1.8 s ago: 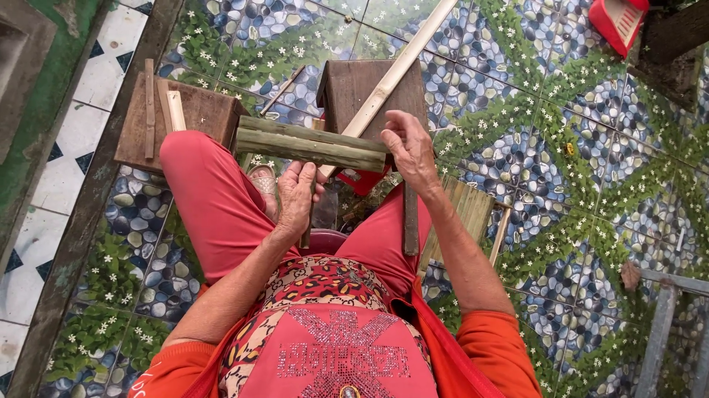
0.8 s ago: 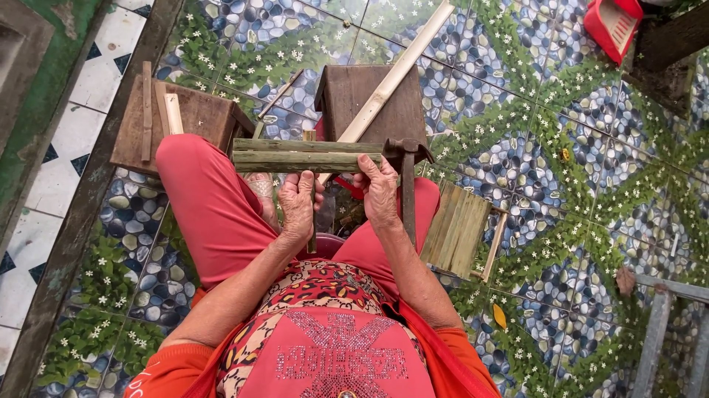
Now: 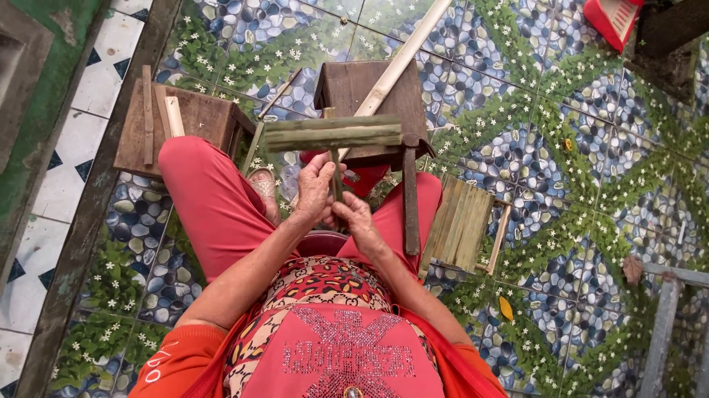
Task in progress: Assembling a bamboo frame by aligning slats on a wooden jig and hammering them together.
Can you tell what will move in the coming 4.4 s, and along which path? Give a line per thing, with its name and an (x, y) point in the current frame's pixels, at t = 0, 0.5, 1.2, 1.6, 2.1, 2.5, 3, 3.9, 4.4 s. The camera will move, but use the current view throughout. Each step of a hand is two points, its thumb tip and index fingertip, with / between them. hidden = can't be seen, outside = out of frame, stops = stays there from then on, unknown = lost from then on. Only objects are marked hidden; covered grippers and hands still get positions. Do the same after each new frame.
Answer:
T-shaped green bamboo slat assembly: (332, 135) (364, 103) (523, 209) (508, 234) (486, 233) (485, 232) (483, 235) (520, 227) (456, 172)
left hand: (333, 163)/(338, 156) (314, 188)/(321, 182) (331, 202)/(338, 201) (327, 209)/(333, 207) (324, 215)/(330, 214) (323, 216)/(329, 214) (321, 216)/(327, 214) (327, 213)/(333, 212) (427, 186)/(435, 176)
right hand: (333, 204)/(330, 201) (345, 160)/(340, 157) (471, 227)/(468, 223) (460, 228)/(462, 224) (449, 221)/(450, 218) (442, 218)/(448, 218) (440, 215)/(445, 215) (463, 215)/(468, 215) (389, 226)/(393, 213)

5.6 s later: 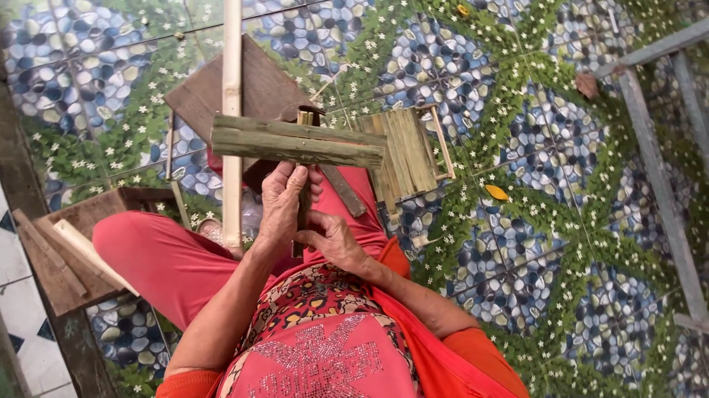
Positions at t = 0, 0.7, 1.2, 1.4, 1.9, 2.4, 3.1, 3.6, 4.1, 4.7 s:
T-shaped green bamboo slat assembly: (301, 143) (435, 134) (433, 142) stops
left hand: (305, 166)/(313, 172) (286, 203)/(294, 200) (276, 214)/(284, 211) (277, 215)/(285, 212) (278, 217)/(286, 214) (277, 218)/(285, 216) stops
right hand: (291, 234)/(293, 232) (389, 150)/(389, 155) (390, 152)/(391, 157) (388, 151)/(388, 156) (383, 154)/(381, 158) (380, 152)/(379, 157) (376, 155)/(375, 160) (374, 156)/(373, 160) (371, 156)/(367, 159) (369, 162)/(365, 166)

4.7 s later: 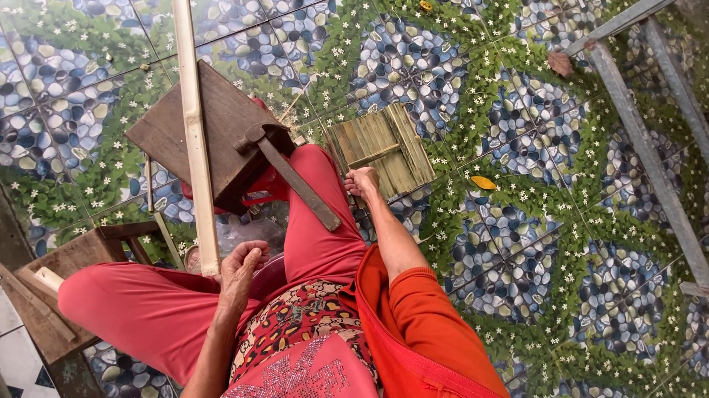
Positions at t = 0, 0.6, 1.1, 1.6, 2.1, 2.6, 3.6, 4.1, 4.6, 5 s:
T-shaped green bamboo slat assembly: (408, 145) (407, 145) (407, 144) (407, 144) (406, 144) (407, 145) (407, 143) (403, 113) (263, 128) (235, 138)
left hand: (257, 248)/(264, 244) (256, 252)/(264, 248) (259, 252)/(266, 248) (259, 254)/(265, 249) (262, 254)/(269, 249) (266, 254)/(272, 251) (269, 256)/(276, 252) (262, 236)/(269, 228) (261, 152)/(261, 144) (236, 153)/(242, 159)
right hand: (349, 172)/(346, 176) (366, 168)/(361, 159) (365, 174)/(361, 167) (358, 162)/(359, 158) (361, 159)/(360, 156) (359, 164)/(359, 163) (361, 164)/(358, 158) (349, 147)/(345, 143) (229, 218)/(231, 218) (220, 234)/(226, 231)

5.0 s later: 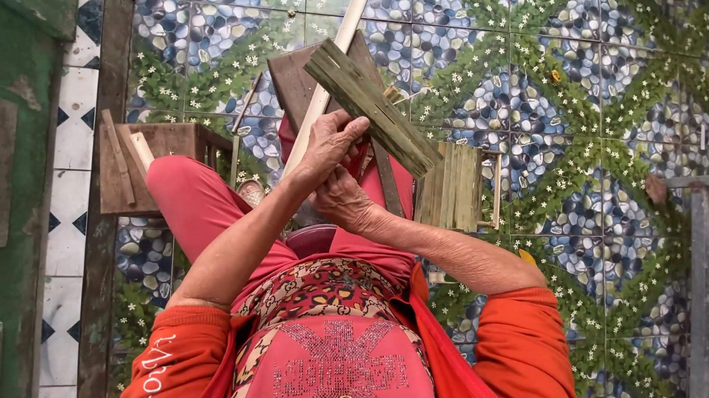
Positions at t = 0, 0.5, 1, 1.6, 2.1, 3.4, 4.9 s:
T-shaped green bamboo slat assembly: (371, 109) (326, 94) (318, 124) (322, 149) (324, 154) (302, 143) (334, 75)
left hand: (366, 122)/(363, 130) (322, 116)/(323, 119) (311, 141)/(311, 146) (309, 156)/(308, 165) (307, 166)/(306, 169) (290, 155)/(292, 156) (389, 170)/(410, 164)
right hand: (311, 182)/(316, 182) (356, 182)/(347, 170) (359, 136)/(356, 122) (342, 146)/(339, 131) (342, 147)/(341, 136) (331, 175)/(320, 183) (372, 188)/(386, 164)

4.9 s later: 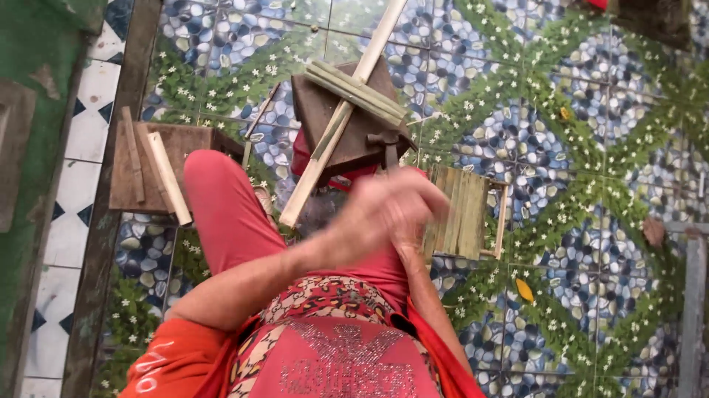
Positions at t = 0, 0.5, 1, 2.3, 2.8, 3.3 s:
right hand: (382, 208)/(398, 187) (390, 213)/(411, 199) (382, 221)/(400, 213) (382, 217)/(397, 211) (380, 216)/(394, 211) (379, 221)/(397, 204)

